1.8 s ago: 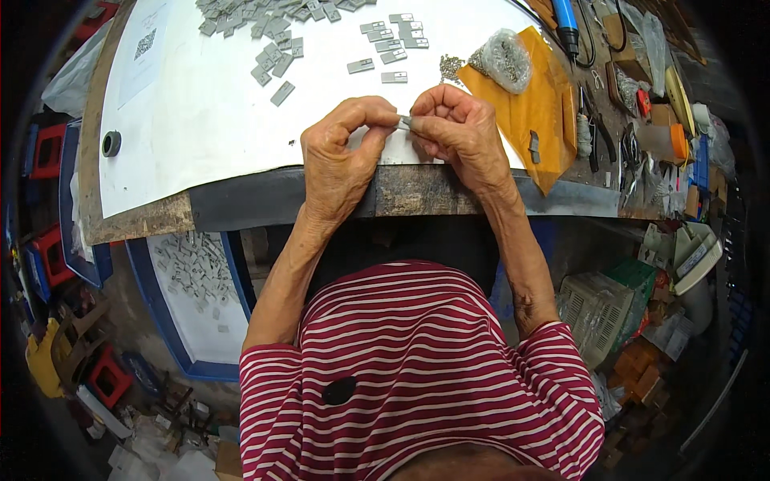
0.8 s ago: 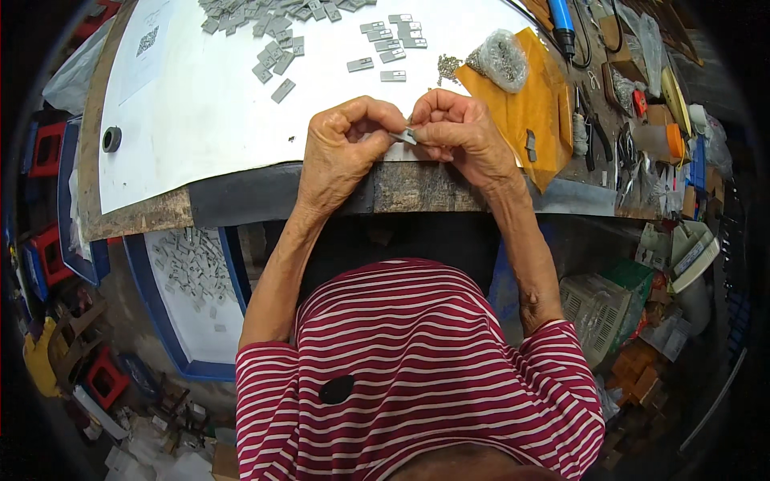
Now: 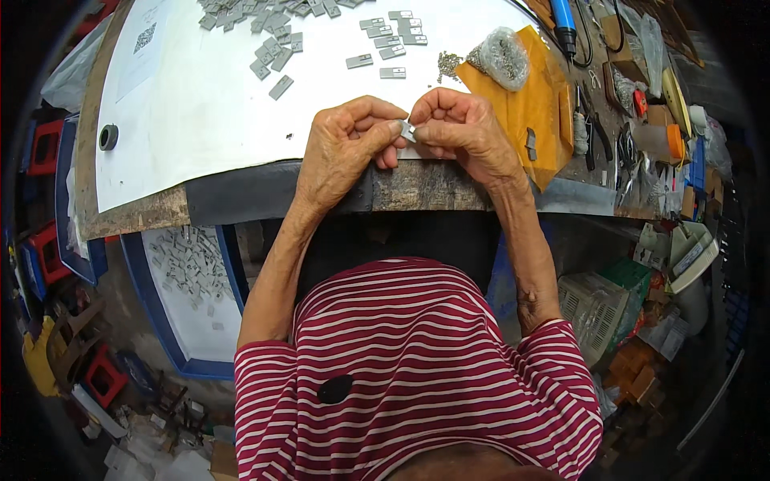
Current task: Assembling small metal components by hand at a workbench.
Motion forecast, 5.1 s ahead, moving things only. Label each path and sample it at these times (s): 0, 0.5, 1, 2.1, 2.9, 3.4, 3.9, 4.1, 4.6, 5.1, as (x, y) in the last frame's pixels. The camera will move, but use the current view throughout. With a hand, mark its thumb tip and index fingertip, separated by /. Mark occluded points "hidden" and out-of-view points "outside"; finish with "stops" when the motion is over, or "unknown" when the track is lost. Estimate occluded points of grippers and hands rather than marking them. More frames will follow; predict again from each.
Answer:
grey rectangular metal plate: (408, 131) (407, 132) (405, 124) (359, 63) (353, 44) stops
grey rectangular metal plate: (280, 87) (280, 87) (280, 87) (280, 87) (280, 87) (280, 87) (280, 87) (290, 87) (283, 85) (362, 107)
left hand: (396, 124)/(403, 118) (398, 126)/(406, 122) (399, 124)/(406, 113) (353, 73)/(348, 59) (350, 51)/(347, 40) (321, 46)/(322, 35) (278, 88)/(273, 81) (292, 89)/(286, 82) (279, 89)/(275, 78) (355, 108)/(362, 100)
right hand: (420, 130)/(414, 121) (420, 130)/(415, 122) (418, 127)/(415, 119) (432, 86)/(412, 90) (444, 91)/(426, 88) (448, 88)/(429, 83) (450, 91)/(431, 85) (464, 94)/(444, 87) (556, 118)/(547, 111) (541, 132)/(539, 128)

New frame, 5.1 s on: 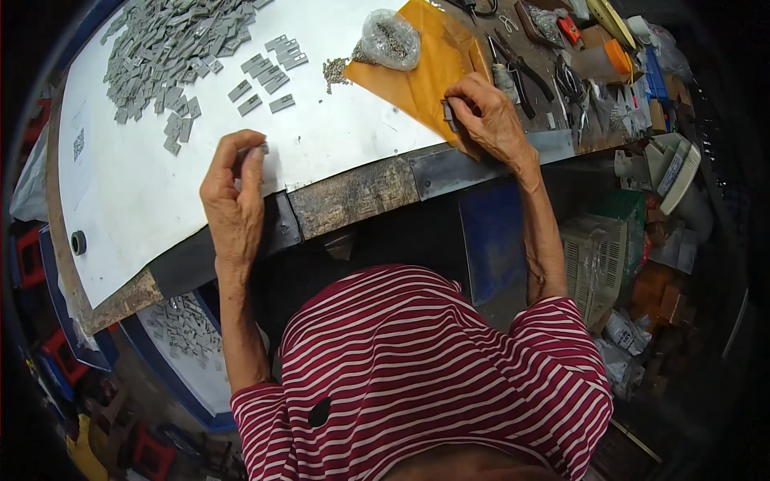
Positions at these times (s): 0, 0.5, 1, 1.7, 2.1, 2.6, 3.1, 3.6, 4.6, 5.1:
grey rectangular metal plate: (260, 149) (280, 153) (285, 156) (283, 154) (295, 153) (325, 133) hidden hidden (316, 140) (322, 141)
tiny dark metal clip: hidden hidden hidden hidden (437, 96) (326, 135) (323, 140) (318, 139) (319, 144) (324, 143)
left hand: (256, 152)/(260, 142) (275, 155)/(280, 142) (278, 158)/(283, 145) (278, 156)/(282, 142) (290, 155)/(297, 144) (313, 131)/(322, 140) (310, 131)/(313, 149) (308, 133)/(311, 151) (295, 138)/(309, 129) (300, 142)/(314, 133)
right hand: (459, 99)/(456, 96) (454, 106)/(454, 100) (456, 106)/(458, 100) (460, 100)/(464, 96) (442, 95)/(442, 101) (333, 132)/(337, 142) (332, 127)/(334, 144) (327, 132)/(331, 145) (326, 139)/(330, 149) (327, 139)/(334, 148)

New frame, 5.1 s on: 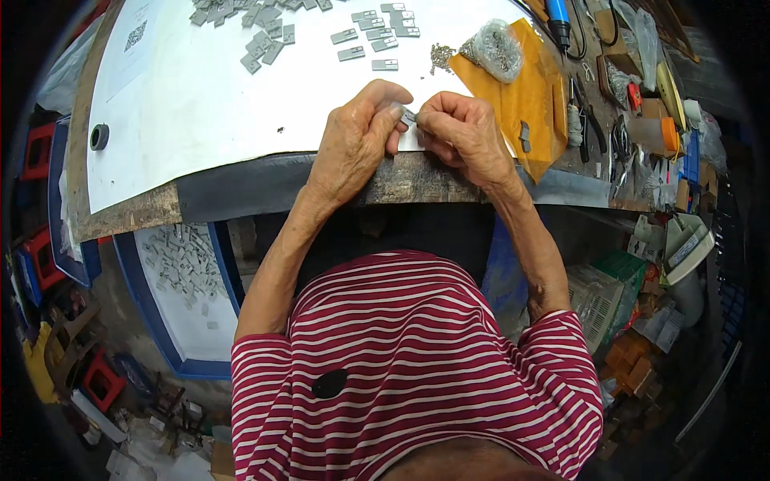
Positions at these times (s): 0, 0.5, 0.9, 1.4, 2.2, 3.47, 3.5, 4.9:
grey rectangular metal plate: (407, 115) (408, 116) (407, 118) (406, 114) (409, 115) (400, 113) (400, 112) (321, 65)
left hand: (394, 108)/(408, 104) (398, 107)/(410, 104) (399, 107)/(409, 105) (396, 109)/(406, 102) (406, 127)/(405, 109) (398, 125)/(397, 111) (399, 125)/(396, 111) (320, 75)/(313, 64)
right hand: (421, 115)/(422, 126) (427, 113)/(429, 126) (424, 111)/(425, 126) (423, 107)/(420, 119) (429, 105)/(425, 115) (420, 109)/(412, 113) (420, 109)/(411, 112) (408, 118)/(406, 107)

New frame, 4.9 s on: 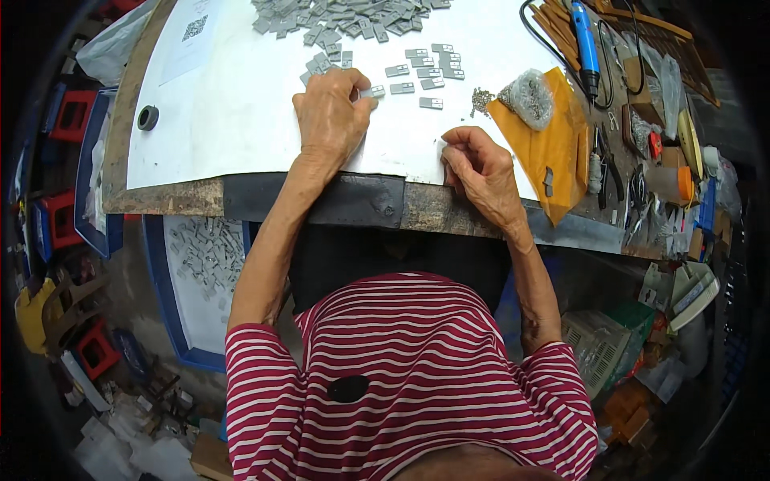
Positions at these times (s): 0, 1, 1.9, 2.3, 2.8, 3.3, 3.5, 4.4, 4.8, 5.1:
grey rectangular metal plate: (373, 93) (374, 98) (374, 99) (373, 97) (376, 100) (377, 105) (380, 116) (383, 122) stops
left hand: (371, 102)/(365, 91) (369, 103)/(368, 95) (371, 91)/(372, 91) (368, 103)/(375, 92) (361, 114)/(377, 98) (364, 116)/(379, 102) (366, 124)/(378, 115) (368, 121)/(382, 98) stops
right hand: (447, 154)/(446, 144) (455, 158)/(452, 149) (452, 158)/(450, 150) (453, 157)/(450, 149) (453, 160)/(451, 151) (442, 140)/(437, 135) (417, 124)/(413, 124) (398, 115)/(400, 126) stops

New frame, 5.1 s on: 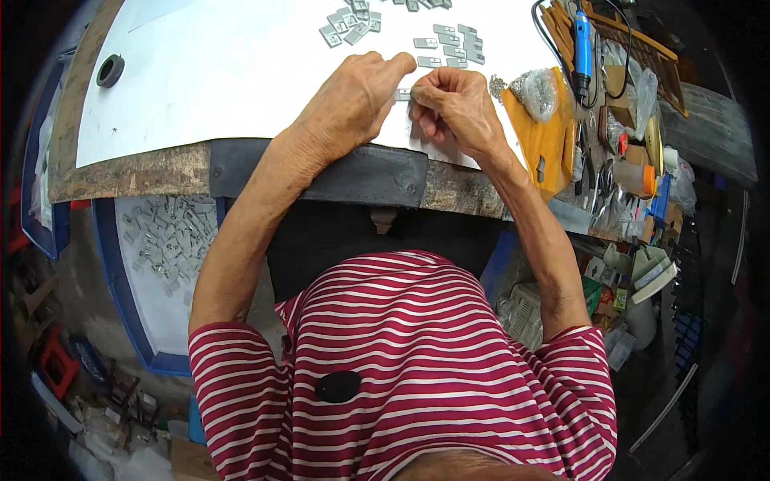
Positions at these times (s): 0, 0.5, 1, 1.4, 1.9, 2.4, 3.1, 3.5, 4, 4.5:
grey rectangular metal plate: (403, 95) (402, 93) (416, 85) (426, 74) (432, 72) stops
grey rectangular metal plate: (356, 34) (356, 34) (356, 34) (356, 34) (356, 34) (350, 34) (348, 59) (340, 57) (433, 102) (447, 127)
left hand: (387, 92)/(410, 72) (387, 93)/(412, 71) (398, 87)/(427, 63) (407, 79)/(431, 54) (411, 75)/(439, 47) (344, 40)/(345, 23) (343, 60)/(336, 49) (337, 57)/(335, 45) (424, 103)/(424, 92) (438, 129)/(442, 118)
right hand: (419, 89)/(422, 101) (426, 102)/(423, 109) (451, 130)/(445, 130) (453, 139)/(447, 137) (452, 137)/(444, 137) (453, 140)/(445, 136) (530, 169)/(525, 163) (547, 157)/(546, 153) (541, 160)/(545, 157) (539, 161)/(545, 158)

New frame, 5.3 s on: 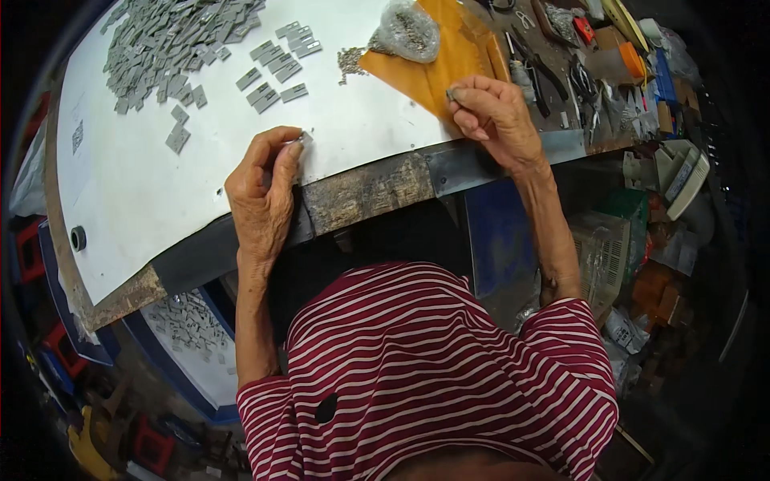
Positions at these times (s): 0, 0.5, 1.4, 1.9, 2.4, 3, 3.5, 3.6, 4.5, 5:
grey rectangular metal plate: (300, 142) (301, 139) (290, 139) (297, 143) (300, 147) (300, 150) (299, 153) (298, 150) (290, 145) (235, 104)
tiny dark metal clip: (451, 94) (363, 102) (317, 126) (311, 135) (311, 139) (307, 142) hidden hidden hidden hidden
left hand: (293, 147)/(296, 136) (294, 147)/(299, 134) (292, 148)/(295, 131) (298, 150)/(301, 135) (295, 146)/(301, 136) (294, 147)/(300, 137) (293, 151)/(300, 140) (293, 149)/(299, 138) (292, 155)/(285, 138) (242, 108)/(233, 99)
right hand: (459, 92)/(452, 98) (376, 95)/(370, 104) (325, 115)/(322, 116) (320, 129)/(318, 124) (319, 135)/(315, 131) (316, 137)/(312, 134) (316, 145)/(310, 144) (315, 143)/(310, 142) (305, 131)/(304, 133) (307, 111)/(297, 109)

